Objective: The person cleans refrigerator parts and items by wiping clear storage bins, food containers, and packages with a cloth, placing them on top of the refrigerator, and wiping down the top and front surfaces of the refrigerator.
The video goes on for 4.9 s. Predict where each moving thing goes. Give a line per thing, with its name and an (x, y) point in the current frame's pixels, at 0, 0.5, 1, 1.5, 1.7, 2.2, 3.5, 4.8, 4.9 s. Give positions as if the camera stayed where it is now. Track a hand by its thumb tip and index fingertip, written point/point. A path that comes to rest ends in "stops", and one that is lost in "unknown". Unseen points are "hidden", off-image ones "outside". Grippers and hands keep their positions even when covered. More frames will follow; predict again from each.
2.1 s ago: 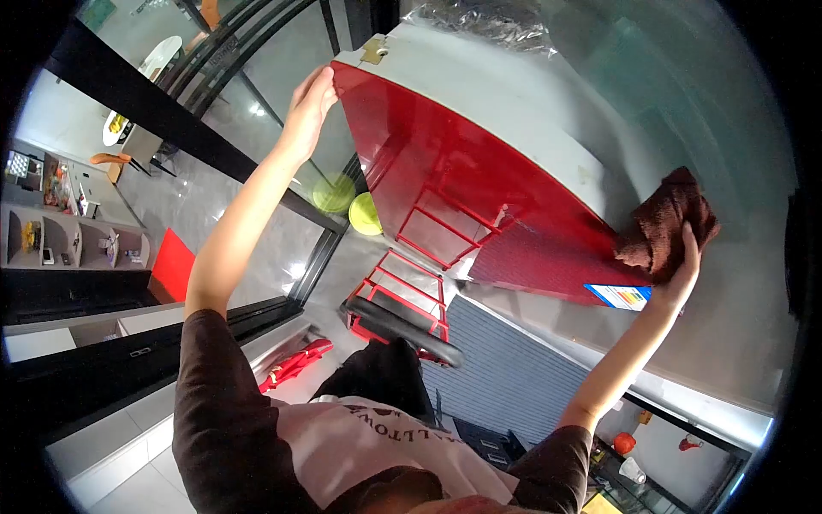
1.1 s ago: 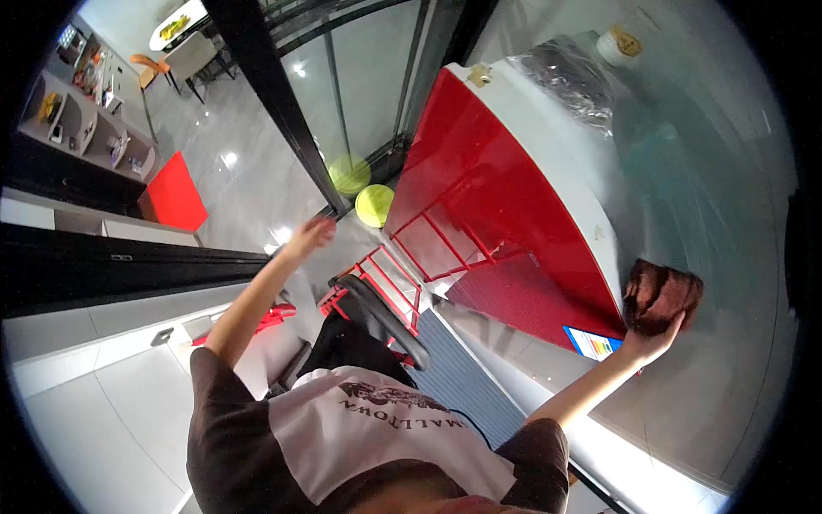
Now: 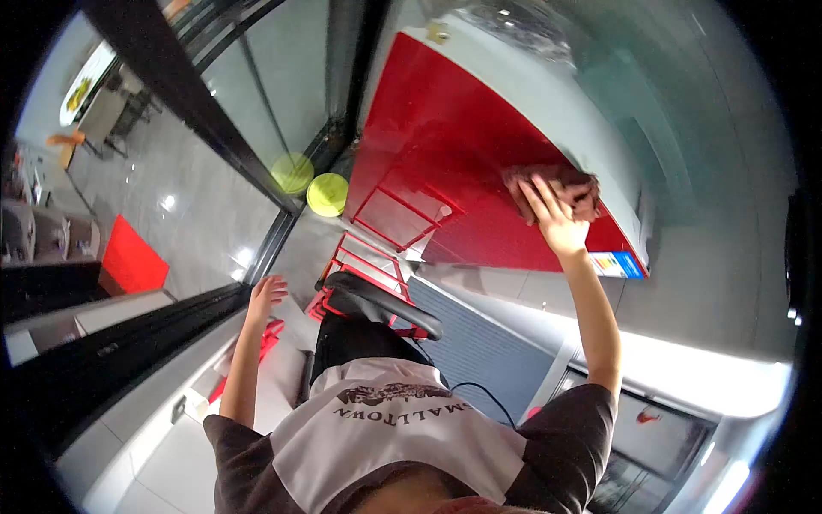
brown cleaning cloth: (555, 194) (636, 285) (474, 196) (394, 85) (397, 174) (438, 137) (346, 131) (501, 247) (507, 228)
left hand: (271, 278)/(281, 278) (292, 254)/(299, 259) (282, 279)/(292, 284) (275, 308)/(288, 311) (266, 311)/(280, 314) (283, 308)/(295, 310) (290, 353)/(300, 352) (295, 347)/(301, 350) (297, 342)/(302, 347)
right hand: (548, 207)/(528, 183) (625, 277)/(647, 283) (446, 200)/(440, 176) (380, 105)/(367, 83) (387, 184)/(378, 169) (426, 155)/(406, 130) (342, 148)/(335, 135) (498, 255)/(486, 241) (506, 241)/(490, 225)

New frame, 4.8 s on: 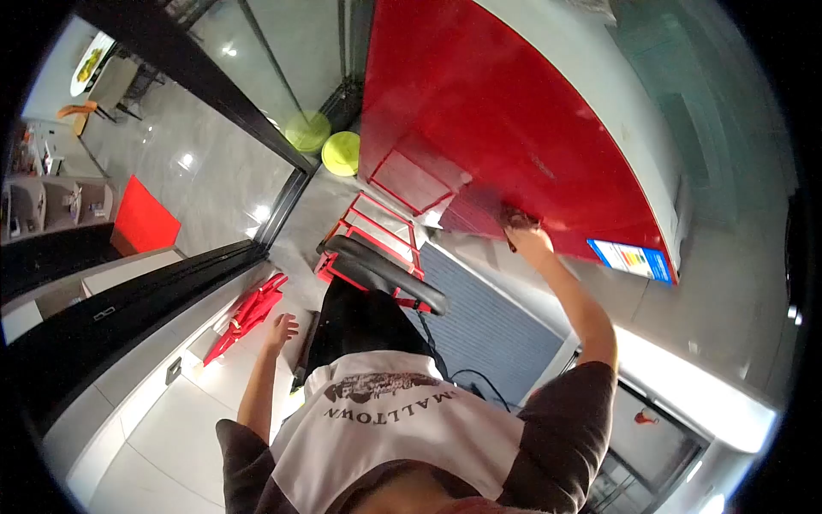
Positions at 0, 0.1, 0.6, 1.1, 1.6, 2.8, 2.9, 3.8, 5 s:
brown cleaning cloth: (518, 224) (525, 204) (515, 227) (526, 113) (370, 191) (627, 224) (632, 223) (329, 179) (478, 194)
left hand: (287, 313)/(295, 316) (290, 308)/(296, 313) (285, 293)/(289, 290) (292, 297)/(297, 300) (272, 317)/(277, 322) (282, 290)/(284, 292) (282, 289)/(286, 293) (264, 264)/(286, 263) (485, 173)/(478, 172)
right hand: (513, 232)/(501, 215) (522, 218)/(505, 197) (514, 239)/(503, 225) (478, 97)/(483, 73) (386, 184)/(384, 170) (599, 206)/(634, 217) (593, 196)/(620, 200) (358, 145)/(316, 149) (478, 325)/(473, 321)

